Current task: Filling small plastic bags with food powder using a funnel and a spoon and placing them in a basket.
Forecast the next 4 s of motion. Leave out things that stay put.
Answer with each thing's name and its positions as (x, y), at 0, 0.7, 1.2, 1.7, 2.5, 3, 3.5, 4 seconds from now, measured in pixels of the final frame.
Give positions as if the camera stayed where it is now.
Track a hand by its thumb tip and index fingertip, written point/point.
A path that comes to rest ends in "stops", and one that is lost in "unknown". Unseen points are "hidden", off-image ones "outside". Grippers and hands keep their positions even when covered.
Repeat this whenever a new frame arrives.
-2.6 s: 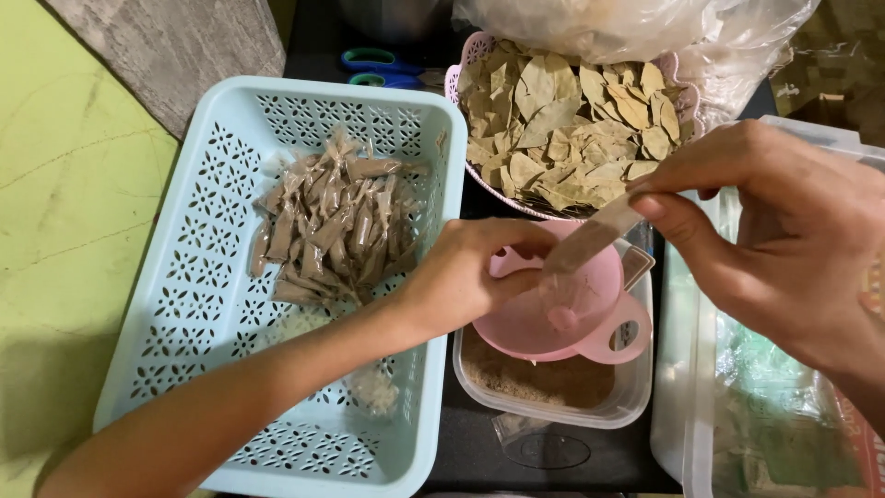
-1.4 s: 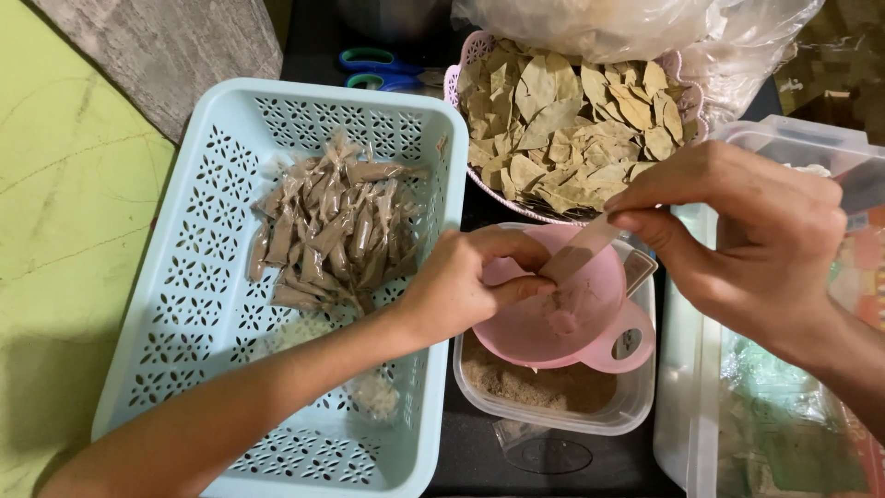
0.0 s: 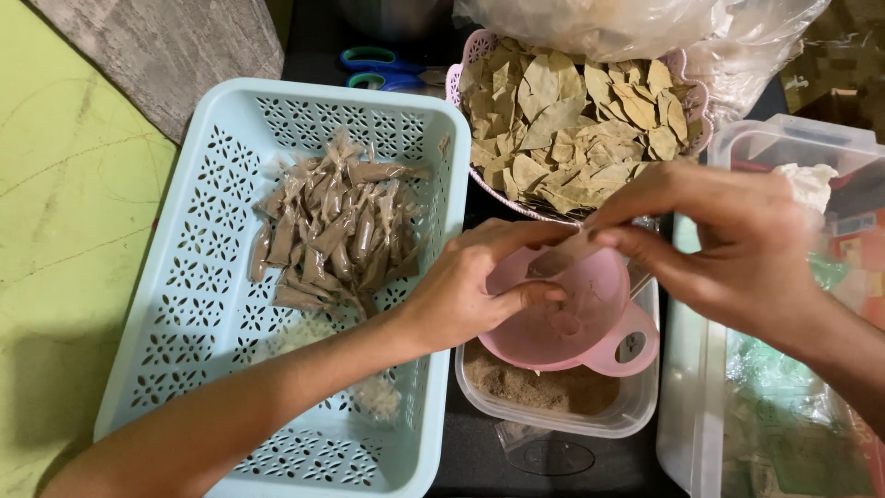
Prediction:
small plastic bag of brown powder: (560, 257) (556, 275) (553, 286) (537, 262) (541, 244) (561, 278) (555, 267) (557, 256)
left hand: (563, 298)/(568, 236) (547, 295)/(550, 280) (549, 315)/(546, 292) (538, 261)/(553, 255) (535, 241)/(556, 244) (541, 260)/(549, 234) (533, 244)/(541, 235) (528, 247)/(531, 227)
right hand: (596, 235)/(598, 228) (573, 250)/(573, 243) (571, 259)/(567, 241) (564, 265)/(537, 234) (598, 215)/(580, 224) (573, 246)/(569, 244) (573, 291)/(590, 294) (572, 299)/(550, 264)

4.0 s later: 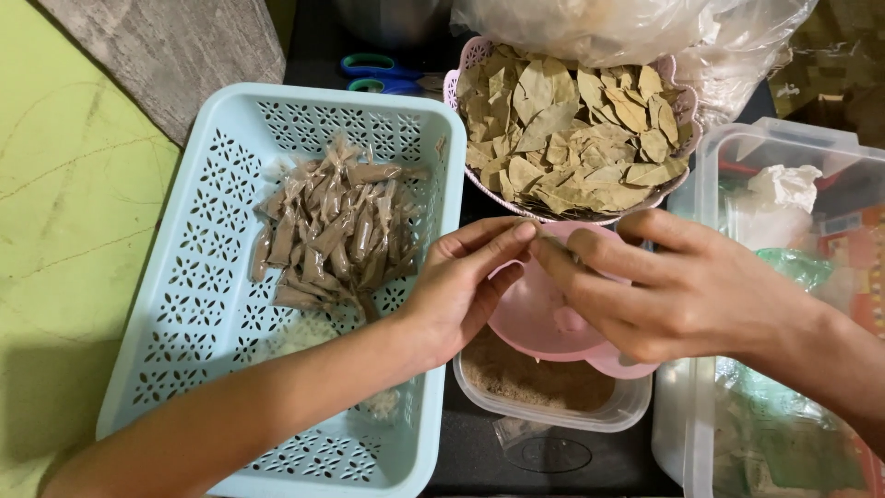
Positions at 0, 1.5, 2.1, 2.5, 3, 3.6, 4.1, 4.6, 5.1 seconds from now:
small plastic bag of brown powder: (550, 246) (559, 267) (546, 285) stops
left hand: (523, 239)/(526, 221) (541, 261)/(544, 239) (540, 275)/(541, 258) (542, 281)/(546, 259) (545, 284)/(541, 271) (548, 281)/(550, 266) (543, 275)/(544, 260) stops
right hand: (564, 285)/(543, 252) (564, 248)/(563, 233) (561, 259)/(544, 238) (557, 260)/(545, 237) (548, 275)/(546, 258) (555, 282)/(550, 265) (546, 278)/(548, 255) stops

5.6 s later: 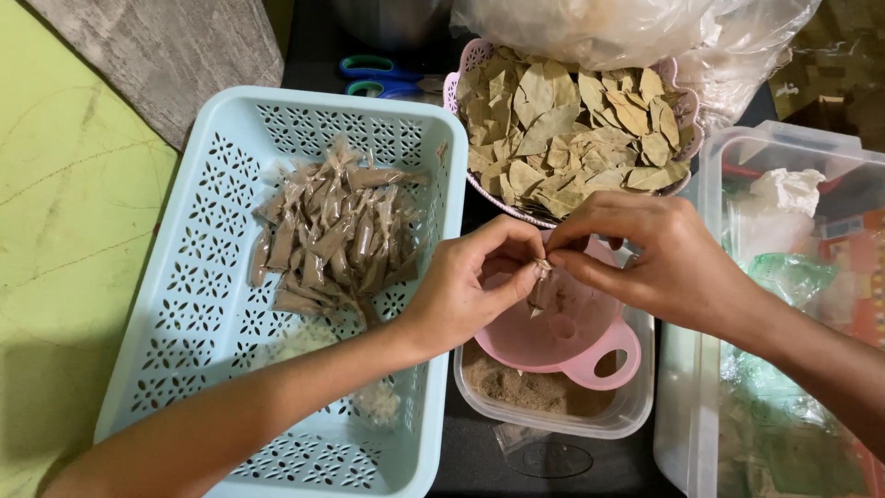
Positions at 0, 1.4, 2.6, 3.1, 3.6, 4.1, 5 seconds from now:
small plastic bag of brown powder: (541, 290) (551, 298) (541, 292) (547, 292) (539, 288) (553, 270) (546, 274)
left hand: (542, 275)/(546, 257) (551, 296)/(560, 278) (540, 278)/(545, 267) (541, 285)/(551, 275) (541, 281)/(543, 243) (547, 277)/(562, 247) (554, 282)/(566, 274)
right hand: (552, 263)/(543, 246) (567, 281)/(551, 261) (557, 263)/(548, 249) (567, 257)/(562, 262) (564, 266)/(556, 247) (577, 241)/(572, 227) (560, 268)/(556, 252)

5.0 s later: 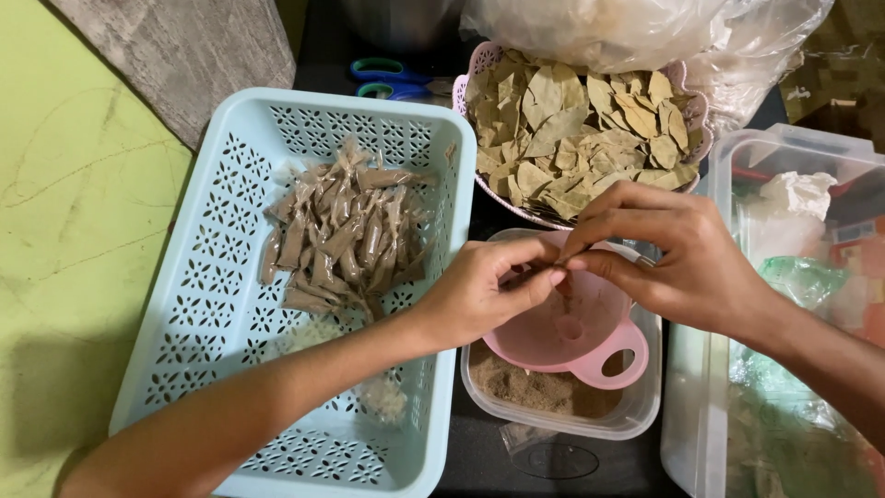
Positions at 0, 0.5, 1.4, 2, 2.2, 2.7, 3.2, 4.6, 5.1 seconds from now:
small plastic bag of brown powder: (553, 274) (549, 294) (563, 265) (545, 246) (603, 280) hidden hidden hidden hidden
left hand: (561, 282)/(573, 274) (562, 281)/(568, 294) (562, 281)/(576, 265) (548, 265)/(559, 240) (534, 275)/(572, 264) (310, 227)/(378, 182) (384, 223)/(382, 153) (394, 231)/(393, 171) (393, 230)/(393, 171)
right hand: (568, 268)/(563, 252) (577, 253)/(572, 240) (591, 245)/(600, 237) (634, 255)/(627, 220) (673, 252)/(665, 256) (636, 274)/(614, 253) (627, 277)/(591, 269) (617, 269)/(574, 268) (615, 265)/(569, 260)

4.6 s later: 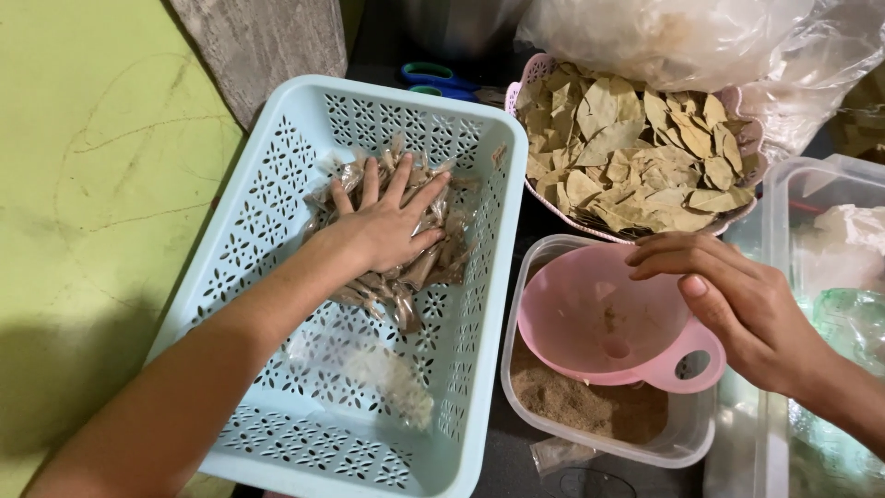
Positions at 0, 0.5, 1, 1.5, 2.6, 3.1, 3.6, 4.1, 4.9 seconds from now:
small empty clear plastic bag: hidden hidden hidden hidden hidden (540, 267) (569, 275) (587, 297) (604, 304)
left hand: (441, 229)/(444, 169) (440, 227)/(444, 169) (434, 234)/(456, 170) (401, 333)/(410, 339) (414, 325)/(436, 332) (538, 279)/(545, 273) (572, 273)/(592, 230) (581, 308)/(599, 231) (595, 327)/(599, 318)
right hand: (691, 278)/(635, 278) (688, 274)/(629, 269) (690, 275)/(637, 265) (716, 268)/(681, 268) (695, 275)/(658, 281) (692, 277)/(659, 277) (691, 283)/(659, 283) (634, 303)/(622, 276) (615, 325)/(613, 311)

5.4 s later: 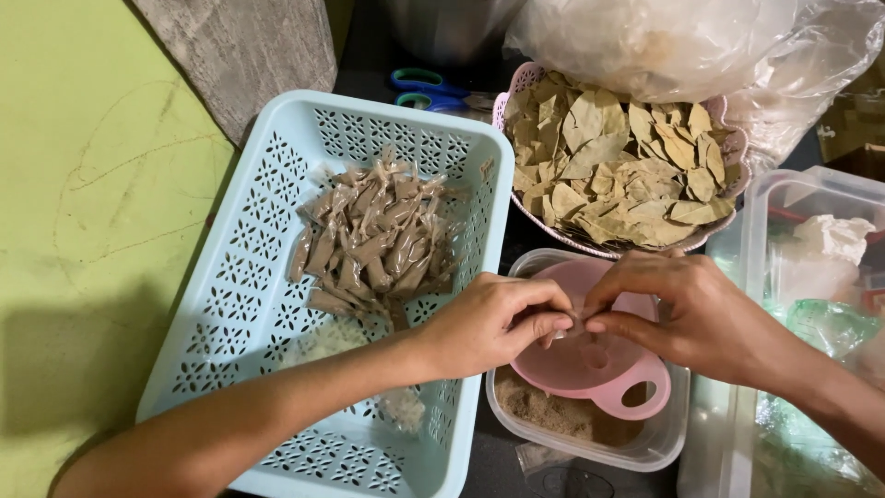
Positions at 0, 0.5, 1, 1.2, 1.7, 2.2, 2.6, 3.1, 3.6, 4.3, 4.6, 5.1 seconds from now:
small empty clear plastic bag: (575, 321) (583, 329) (579, 331) (575, 320) (570, 338) (572, 332) (576, 335) (577, 320) (575, 328) (577, 332) (574, 335) (579, 322)
left hand: (569, 326)/(572, 326) (571, 348)/(576, 344) (565, 356)/(581, 351) (567, 341)/(572, 345) (564, 343)/(550, 357) (566, 337)/(557, 353) (567, 360)/(566, 364) (563, 340)/(573, 344) (570, 357)/(564, 361) (567, 359)/(582, 347) (567, 358)/(582, 345) (571, 338)/(568, 348)
right hand: (590, 333)/(583, 316) (590, 330)/(587, 327) (584, 361)/(588, 353) (587, 337)/(580, 323) (579, 342)/(588, 353) (583, 329)/(575, 316) (578, 340)/(603, 342) (593, 328)/(579, 312) (579, 338)/(600, 344) (580, 344)/(601, 351) (573, 345)/(604, 350) (580, 335)/(599, 328)

